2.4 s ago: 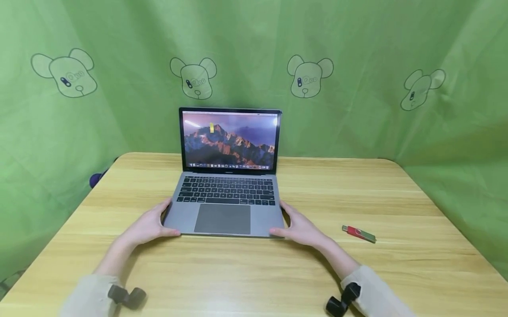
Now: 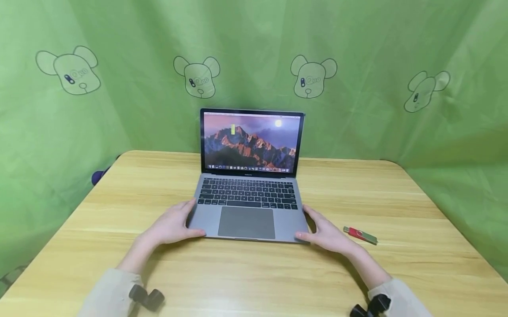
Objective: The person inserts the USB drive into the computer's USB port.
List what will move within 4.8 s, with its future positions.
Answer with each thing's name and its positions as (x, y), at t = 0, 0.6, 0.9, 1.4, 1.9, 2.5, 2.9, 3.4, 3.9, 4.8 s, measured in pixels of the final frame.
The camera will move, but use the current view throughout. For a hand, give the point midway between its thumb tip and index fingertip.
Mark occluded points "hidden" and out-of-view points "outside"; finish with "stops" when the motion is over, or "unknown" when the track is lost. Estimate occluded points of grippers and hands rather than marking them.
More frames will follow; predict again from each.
red and silver USB drive: (360, 235) (360, 235) (360, 235) (360, 235) (359, 232) (357, 228) (357, 228) (357, 223) (351, 208) (324, 195)

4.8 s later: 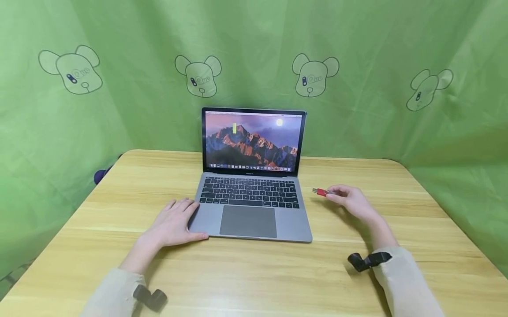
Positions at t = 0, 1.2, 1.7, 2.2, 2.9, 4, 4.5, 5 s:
red and silver USB drive: (326, 194) (315, 192) stops
right hand: (337, 193) (326, 191) (326, 191) (326, 191) (326, 192) (324, 190) stops

